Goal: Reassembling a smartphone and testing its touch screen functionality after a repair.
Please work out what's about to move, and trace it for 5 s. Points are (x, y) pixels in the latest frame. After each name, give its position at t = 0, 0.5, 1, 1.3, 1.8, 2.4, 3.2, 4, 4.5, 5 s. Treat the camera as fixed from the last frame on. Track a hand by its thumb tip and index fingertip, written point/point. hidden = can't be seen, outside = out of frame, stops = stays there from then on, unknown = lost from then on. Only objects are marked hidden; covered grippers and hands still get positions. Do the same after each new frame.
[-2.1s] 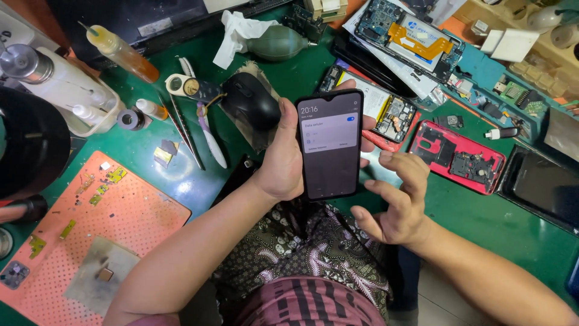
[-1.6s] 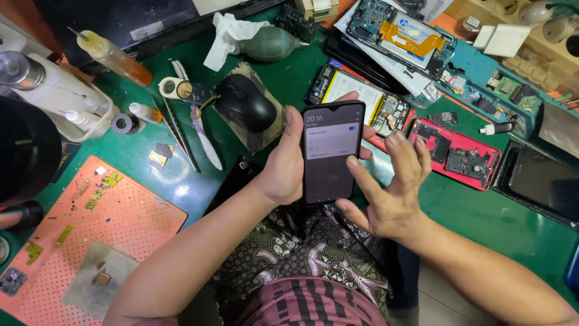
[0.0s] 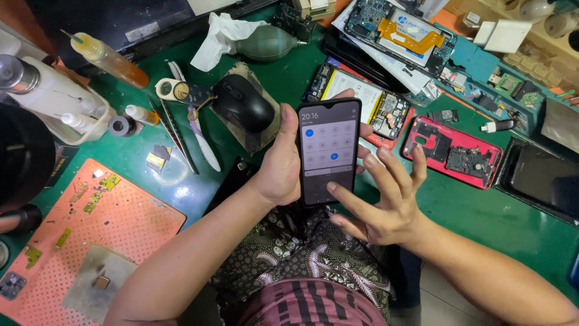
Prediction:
black smartphone with back cover off: (328, 152) (327, 151) (326, 151) (324, 149) (305, 133) (306, 134) (310, 167) (306, 186) (304, 190) (292, 198)
left hand: (285, 108)/(352, 96) (285, 106)/(355, 96) (281, 103)/(350, 95) (280, 103)/(349, 95) (247, 96)/(312, 68) (246, 101)/(313, 70) (244, 92)/(282, 146) (271, 126)/(271, 173) (268, 132)/(269, 179) (263, 131)/(272, 185)
right hand: (333, 216)/(330, 187) (346, 203)/(360, 158) (344, 205)/(358, 161) (347, 204)/(363, 156) (356, 179)/(344, 168) (348, 189)/(333, 184) (364, 193)/(360, 181) (389, 224)/(359, 223) (386, 223)/(355, 224) (375, 228)/(353, 225)

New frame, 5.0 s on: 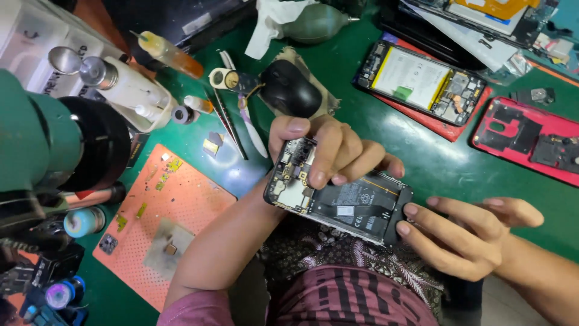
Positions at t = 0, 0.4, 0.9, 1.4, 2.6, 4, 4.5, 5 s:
black smartphone with back cover off: (337, 195) (335, 195) (340, 192) (381, 115) (389, 102) stops
left hand: (309, 127)/(316, 183) (300, 127)/(328, 175) (271, 118)/(308, 142) (304, 64)/(300, 105) (321, 67)/(326, 90) (326, 68)/(331, 90) stops
right hand: (430, 232)/(403, 225) (417, 232)/(403, 220) (417, 234)/(403, 220) (440, 162)/(432, 162) (424, 163)/(425, 152) stops

